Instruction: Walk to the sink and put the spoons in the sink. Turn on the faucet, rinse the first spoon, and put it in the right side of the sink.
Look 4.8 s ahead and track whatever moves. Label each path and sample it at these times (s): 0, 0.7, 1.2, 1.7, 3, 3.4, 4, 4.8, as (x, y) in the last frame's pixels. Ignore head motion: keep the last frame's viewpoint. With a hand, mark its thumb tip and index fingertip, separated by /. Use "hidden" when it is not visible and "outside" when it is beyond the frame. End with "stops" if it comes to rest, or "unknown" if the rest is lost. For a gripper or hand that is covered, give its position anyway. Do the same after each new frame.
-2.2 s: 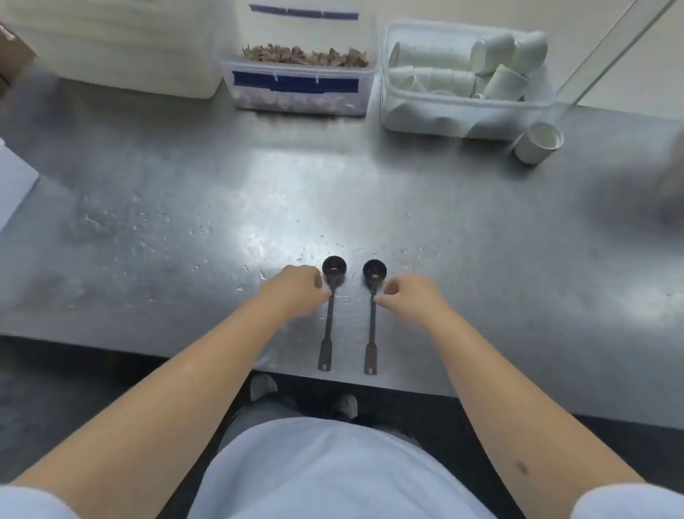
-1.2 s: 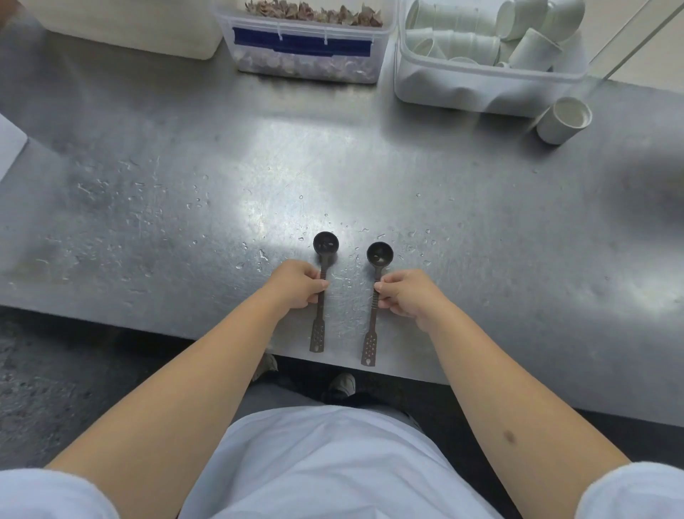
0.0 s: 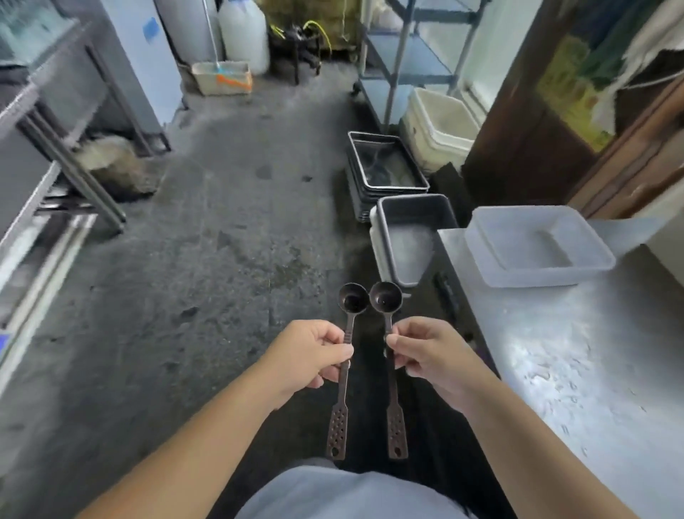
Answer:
dark brown measuring spoon: (345, 369) (191, 218) (36, 221) outside outside outside stops
dark brown measuring spoon: (391, 369) (212, 184) (45, 178) outside outside outside outside outside
left hand: (350, 349)/(347, 351) (185, 209)/(186, 211) (26, 218)/(25, 216) outside outside outside outside outside
right hand: (388, 340)/(390, 352) (207, 193)/(209, 186) (45, 198)/(48, 194) outside outside outside outside outside

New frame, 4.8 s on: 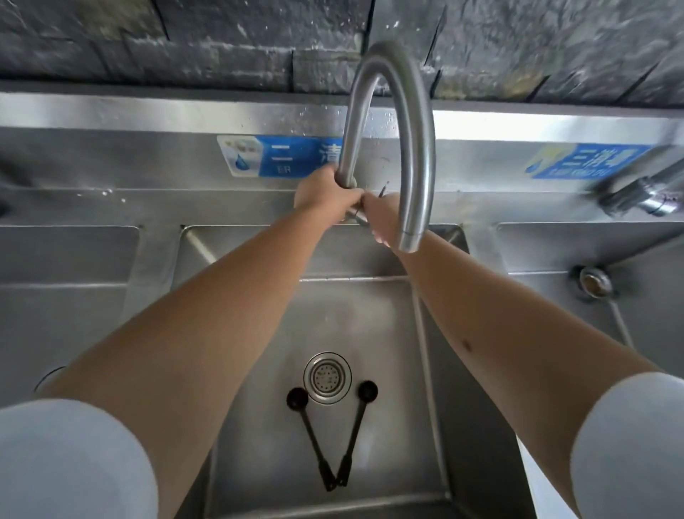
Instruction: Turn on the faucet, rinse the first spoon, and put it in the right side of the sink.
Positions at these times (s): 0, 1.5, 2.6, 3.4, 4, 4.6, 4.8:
dark brown measuring spoon: (355, 432) (355, 432) (376, 445) (385, 469) (395, 450) (400, 436) (389, 425)
steel faucet lever handle: (378, 200) (366, 214) stops
left hand: (360, 191)/(350, 183) (348, 304)/(338, 290) (358, 411)/(362, 418) (362, 399)/(367, 399) (376, 379)/(372, 358) (377, 363)/(379, 363) (375, 360)/(380, 363)
right hand: (374, 199)/(372, 208) (356, 285)/(357, 302) (369, 424)/(361, 426) (373, 431)/(361, 444) (378, 410)/(367, 425) (382, 383)/(369, 404) (375, 391)/(366, 403)

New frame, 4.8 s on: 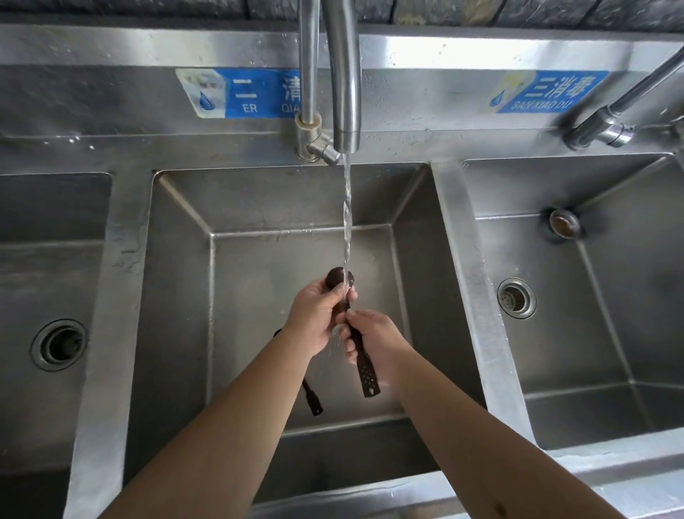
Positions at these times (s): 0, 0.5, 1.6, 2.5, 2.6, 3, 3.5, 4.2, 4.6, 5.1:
dark brown measuring spoon: (354, 333) (334, 265) (353, 343) (317, 245) (325, 273) (368, 364) (417, 358) (582, 354) (518, 360) (513, 358)
left hand: (347, 287)/(351, 290) (333, 234)/(340, 240) (339, 309)/(336, 300) (326, 256)/(332, 248) (329, 277)/(335, 275) (375, 361)/(378, 365) (414, 353)/(420, 349) (567, 351)/(574, 355) (523, 359)/(517, 358) (515, 351)/(505, 345)
right hand: (347, 314)/(338, 323) (339, 287)/(326, 291) (352, 374)/(350, 358) (329, 265)/(320, 266) (336, 284)/(329, 288) (363, 389)/(357, 373) (411, 380)/(399, 378) (571, 341)/(577, 342) (513, 355)/(519, 352) (513, 347)/(512, 355)

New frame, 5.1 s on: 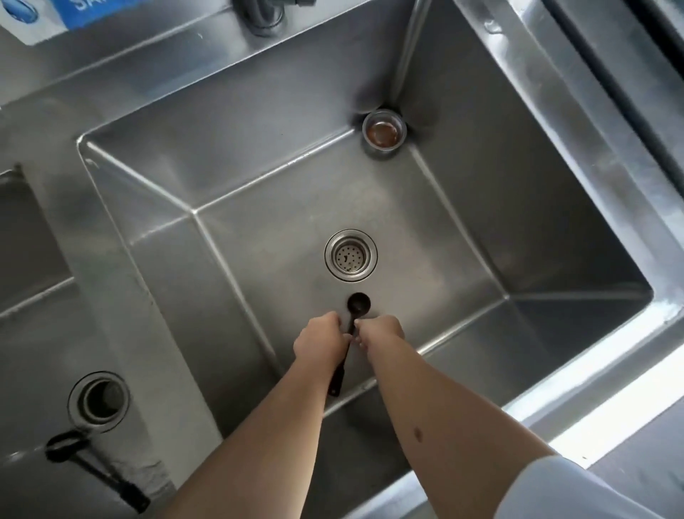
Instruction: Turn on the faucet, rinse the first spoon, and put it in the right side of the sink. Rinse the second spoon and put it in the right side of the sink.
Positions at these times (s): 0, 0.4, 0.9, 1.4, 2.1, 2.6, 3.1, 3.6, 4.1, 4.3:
dark brown measuring spoon: (98, 471) (98, 471) (98, 471) (98, 474) (100, 490) (69, 504) (35, 516) (28, 502) outside outside
dark brown measuring spoon: (347, 345) (304, 365) stops
left hand: (347, 335)/(340, 329) (276, 309)/(268, 282) outside (76, 469)/(82, 466) (40, 445)/(51, 432) (26, 447)/(11, 469) outside outside outside outside
right hand: (351, 325)/(358, 332) (293, 325)/(311, 296) outside (76, 486)/(78, 492) (55, 503)/(47, 501) outside outside outside outside outside

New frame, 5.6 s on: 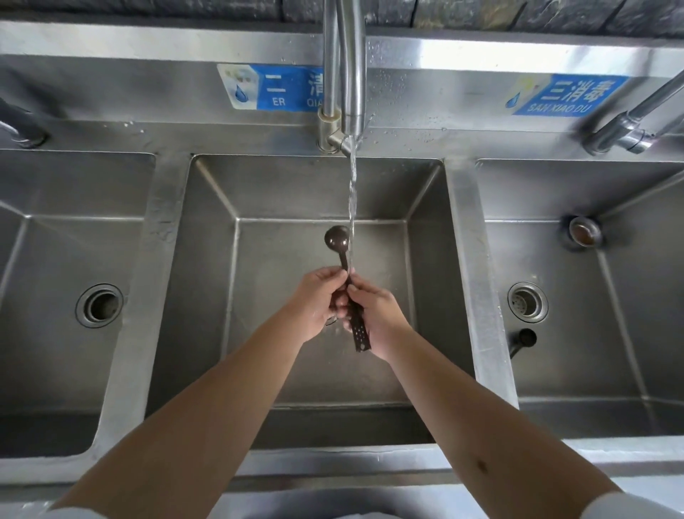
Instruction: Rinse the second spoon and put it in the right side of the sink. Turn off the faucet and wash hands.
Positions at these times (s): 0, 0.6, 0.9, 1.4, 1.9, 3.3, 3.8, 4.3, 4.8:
dark brown measuring spoon: (349, 290) (347, 214) (356, 263) (393, 338) (499, 310) (511, 333) (505, 331) stops
left hand: (346, 276)/(357, 277) (346, 203)/(360, 198) (354, 248)/(365, 252) (388, 323)/(391, 322) (493, 303)/(492, 292) (513, 319)/(498, 313) (521, 283)/(481, 241) (350, 276)/(320, 249) (325, 195)/(323, 156)
right hand: (346, 294)/(336, 282) (338, 220)/(334, 215) (356, 263)/(350, 263) (389, 340)/(383, 341) (488, 322)/(489, 319) (515, 331)/(513, 338) (513, 304)/(517, 263) (347, 295)/(341, 266) (329, 204)/(332, 185)

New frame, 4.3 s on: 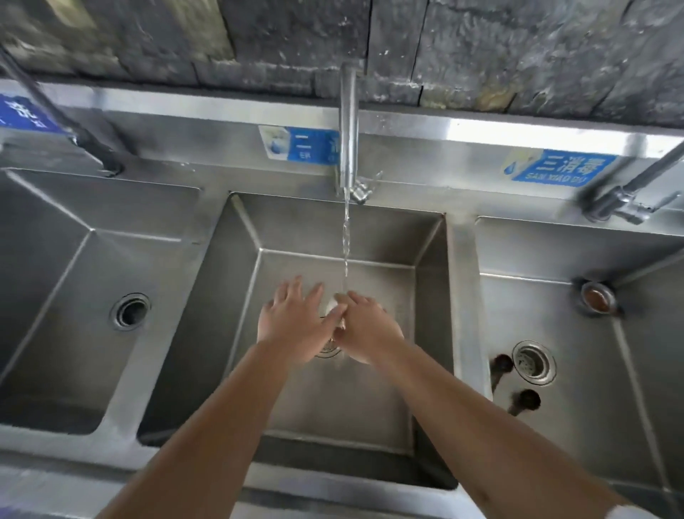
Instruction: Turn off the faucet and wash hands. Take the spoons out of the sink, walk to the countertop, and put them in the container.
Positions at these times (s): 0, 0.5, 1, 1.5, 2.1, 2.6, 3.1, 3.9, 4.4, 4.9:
left hand: (340, 305)/(320, 279) (328, 234)/(332, 202) (334, 214)/(352, 168) (335, 208)/(353, 162) (336, 246)/(339, 209) (333, 346)/(322, 292) (369, 397)/(352, 332) (558, 412)/(549, 369) (506, 395)/(494, 389) (505, 383)/(502, 386)
right hand: (337, 323)/(336, 297) (332, 241)/(338, 227) (340, 208)/(362, 181) (341, 221)/(340, 210) (332, 248)/(338, 213) (323, 368)/(356, 305) (373, 409)/(412, 345) (541, 411)/(568, 378) (521, 417)/(521, 422) (532, 399)/(529, 405)

